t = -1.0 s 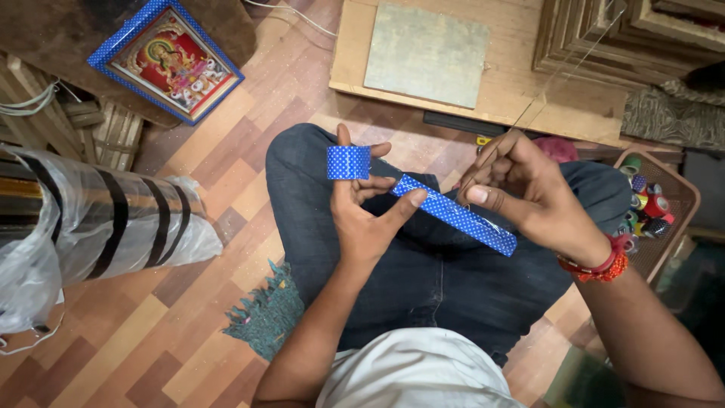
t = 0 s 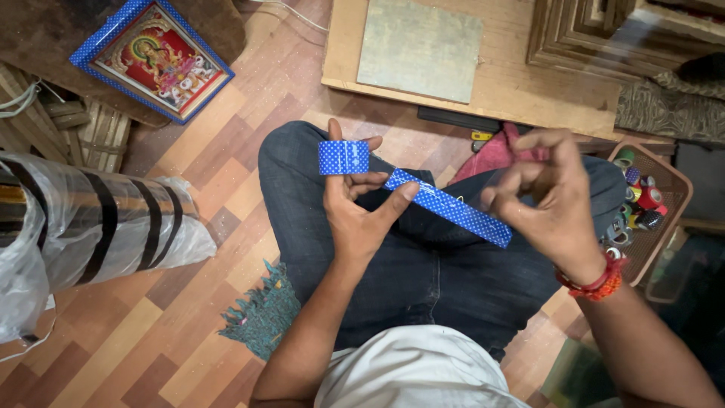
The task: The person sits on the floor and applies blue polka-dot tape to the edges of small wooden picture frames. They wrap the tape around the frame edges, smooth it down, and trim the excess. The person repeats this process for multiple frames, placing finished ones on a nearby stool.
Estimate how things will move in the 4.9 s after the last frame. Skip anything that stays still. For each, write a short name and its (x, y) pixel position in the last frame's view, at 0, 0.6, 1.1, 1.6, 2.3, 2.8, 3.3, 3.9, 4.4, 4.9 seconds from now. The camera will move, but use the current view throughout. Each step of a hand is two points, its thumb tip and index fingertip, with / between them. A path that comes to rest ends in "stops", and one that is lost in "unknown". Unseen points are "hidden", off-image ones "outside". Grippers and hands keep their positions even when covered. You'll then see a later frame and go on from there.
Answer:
blue polka-dot tape roll: (343, 158) (366, 128) (370, 120) (362, 134) (357, 143) (373, 136) (397, 143) (401, 142) (406, 142) (384, 132)
small picture frame with blue-taped edge: (449, 210) (447, 181) (436, 178) (428, 182) (434, 194) (447, 193) (463, 192) (490, 206) (487, 205) (474, 195)
left hand: (415, 186)/(331, 124) (402, 155)/(382, 104) (390, 149)/(391, 107) (378, 153)/(386, 120) (388, 164)/(375, 123) (406, 156)/(391, 114) (431, 161)/(412, 119) (427, 166)/(406, 111) (460, 192)/(414, 109) (439, 173)/(389, 101)
right hand: (491, 190)/(521, 148) (529, 114)/(540, 95) (486, 214)/(485, 184) (460, 204)/(474, 177) (462, 214)/(463, 187) (487, 217)/(507, 199) (478, 208)/(496, 176) (455, 207)/(465, 169) (460, 217)/(453, 180) (457, 197)/(453, 166)

